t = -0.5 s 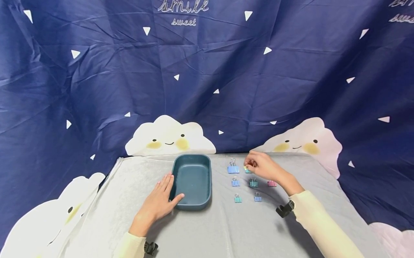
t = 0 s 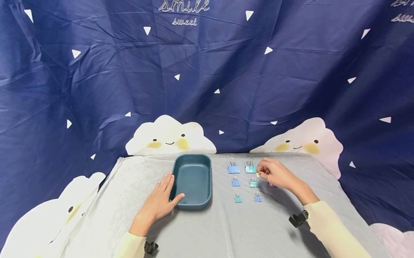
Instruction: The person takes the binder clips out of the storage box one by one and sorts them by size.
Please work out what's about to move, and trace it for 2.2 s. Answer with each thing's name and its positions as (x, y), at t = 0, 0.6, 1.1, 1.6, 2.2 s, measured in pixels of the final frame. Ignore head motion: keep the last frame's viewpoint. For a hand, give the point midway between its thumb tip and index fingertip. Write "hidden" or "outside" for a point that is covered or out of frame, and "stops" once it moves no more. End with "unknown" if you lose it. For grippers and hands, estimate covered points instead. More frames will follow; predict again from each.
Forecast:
small yellow binder clip: (258, 175) (272, 185) (276, 194) (277, 198) (276, 197)
right hand: (264, 172) (278, 184) (282, 192) (280, 196) (281, 196)

